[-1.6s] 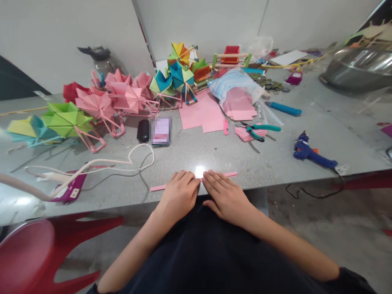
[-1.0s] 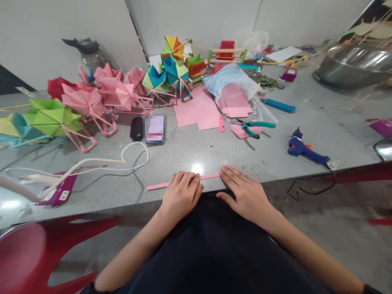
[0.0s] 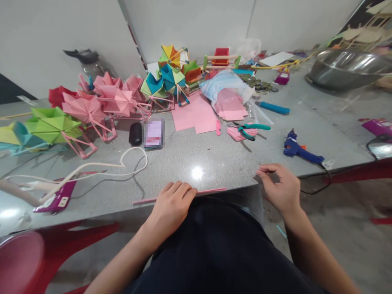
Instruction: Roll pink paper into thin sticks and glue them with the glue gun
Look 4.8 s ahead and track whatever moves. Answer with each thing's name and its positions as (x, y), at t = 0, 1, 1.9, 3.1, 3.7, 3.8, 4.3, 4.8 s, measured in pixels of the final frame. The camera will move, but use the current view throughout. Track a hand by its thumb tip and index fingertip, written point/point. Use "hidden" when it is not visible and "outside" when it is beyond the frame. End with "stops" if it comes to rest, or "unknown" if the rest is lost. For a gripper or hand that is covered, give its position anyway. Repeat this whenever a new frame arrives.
folded pink paper strip: (181, 196) (171, 190) (174, 178) (178, 178) (178, 179) (178, 179) (176, 179) (175, 180)
blue glue gun: (300, 151) (300, 151) (300, 151) (284, 165) (239, 177) (239, 178) (232, 178) (226, 177)
left hand: (189, 193)/(194, 194) (174, 185)/(180, 185) (187, 173)/(188, 175) (191, 175)/(192, 177) (191, 176)/(191, 179) stops
right hand: (260, 170)/(259, 171) (242, 174)/(241, 175) (267, 167)/(266, 164) (273, 180)/(264, 178) (244, 188)/(240, 183) (242, 187)/(240, 181) (233, 186)/(234, 183) (229, 185)/(235, 185)

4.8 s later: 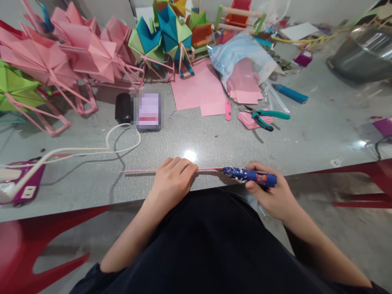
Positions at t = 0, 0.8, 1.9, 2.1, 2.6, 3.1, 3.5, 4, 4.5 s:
blue glue gun: (248, 176) (258, 176) (292, 173) (314, 154) (302, 144) (299, 147) stops
left hand: (196, 169)/(195, 173) (196, 168)/(196, 171) (196, 169)/(197, 163) (195, 166)/(196, 166) (213, 176)/(214, 163) (219, 178)/(219, 163) (218, 175)/(216, 166) (211, 174)/(207, 167) (214, 179)/(214, 161)
right hand: (242, 181)/(246, 180) (252, 180)/(263, 189) (285, 176)/(279, 179) (303, 156)/(300, 159) (297, 149)/(303, 140) (278, 157)/(279, 150) (220, 170)/(218, 165) stops

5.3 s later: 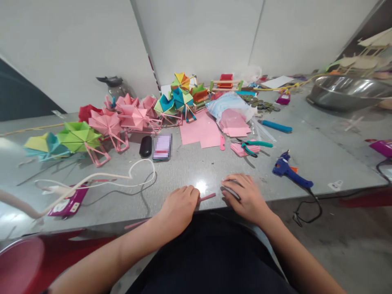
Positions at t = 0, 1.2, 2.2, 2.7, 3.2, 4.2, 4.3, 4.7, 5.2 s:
folded pink paper strip: (171, 212) (178, 182) (173, 189) (172, 185) (176, 185) (179, 190) (175, 191) (170, 197) (174, 194)
left hand: (192, 201)/(195, 206) (193, 153)/(190, 159) (197, 163)/(193, 169) (194, 160)/(190, 167) (197, 164)/(191, 170) stops
right hand: (225, 191)/(220, 186) (200, 154)/(205, 147) (193, 158)/(201, 165) (196, 149)/(202, 159) (191, 156)/(197, 162) (195, 154)/(203, 162) (198, 151)/(205, 158) (191, 158)/(200, 167) (199, 154)/(200, 156)

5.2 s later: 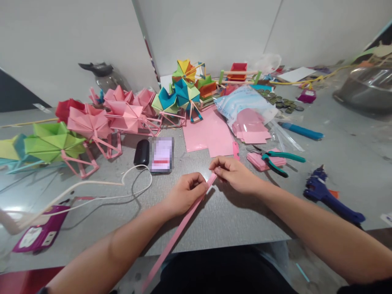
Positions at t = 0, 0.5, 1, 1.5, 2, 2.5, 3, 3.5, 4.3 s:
folded pink paper strip: (180, 229) (171, 234) (136, 173) (204, 151) (195, 157) (194, 155) (195, 157) (189, 155) (143, 170)
small pink folding knife: (236, 150) (236, 150) (236, 150) (234, 149) (222, 169) (211, 184) (211, 182) (213, 182) (221, 162)
left hand: (211, 184)/(204, 191) (213, 187)/(212, 178) (203, 176)/(202, 178) (221, 208)/(221, 215) (200, 171)/(197, 182) (209, 175)/(205, 181) (211, 183)/(203, 188) (205, 177)/(199, 183) (194, 170)/(193, 171)
right hand: (211, 170)/(212, 172) (211, 173)/(212, 172) (218, 167)/(215, 168) (237, 162)/(229, 162) (231, 167)/(224, 167) (204, 180)/(210, 180) (207, 177)/(212, 175) (210, 176)/(215, 173) (209, 171)/(221, 173)

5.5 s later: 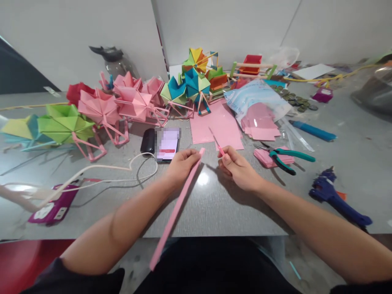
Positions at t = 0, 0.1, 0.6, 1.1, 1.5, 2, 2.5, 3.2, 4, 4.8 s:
folded pink paper strip: (179, 205) (166, 201) (177, 206) (175, 208) (175, 209) (175, 209) (177, 208) (177, 210) (180, 213) (182, 215)
small pink folding knife: (221, 152) (219, 154) (220, 162) (220, 163) (221, 162) (221, 162) (219, 165) (218, 167) (217, 171) (216, 174)
left hand: (206, 154)/(202, 161) (205, 154)/(202, 161) (214, 163)/(206, 172) (213, 165)/(207, 175) (213, 166)/(206, 175) (212, 167)/(205, 176) (215, 167)/(205, 175) (215, 172)/(207, 177) (212, 173)/(204, 180) (214, 173)/(208, 182)
right hand: (221, 153)/(219, 161) (221, 153)/(218, 162) (218, 160)/(219, 172) (219, 162)/(221, 173) (220, 163)/(220, 172) (220, 164)/(217, 171) (218, 166)/(216, 174) (217, 169)/(215, 177) (214, 173)/(214, 180) (214, 178)/(215, 185)

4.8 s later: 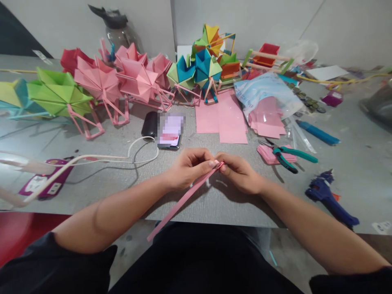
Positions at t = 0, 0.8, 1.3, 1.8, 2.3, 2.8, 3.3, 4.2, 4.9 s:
folded pink paper strip: (183, 200) (187, 199) (189, 198) (190, 198) (191, 197) (191, 196) (194, 194) (200, 185) (200, 186)
small pink folding knife: (220, 164) (220, 164) (219, 164) (218, 166) (217, 169) (223, 165) (233, 154) (228, 150) (228, 152)
left hand: (220, 162)/(211, 171) (219, 160)/(212, 169) (220, 160)/(212, 168) (222, 161)/(212, 169) (222, 161)/(211, 169) (223, 156)/(212, 166) (222, 159)/(214, 163) (219, 158)/(208, 167) (219, 161)/(208, 169)
right hand: (218, 167)/(217, 175) (217, 167)/(216, 174) (216, 168)/(215, 175) (214, 170)/(215, 177) (213, 173)/(214, 181) (215, 172)/(220, 176) (216, 157)/(226, 168) (228, 150)/(222, 158) (228, 152)/(222, 160)

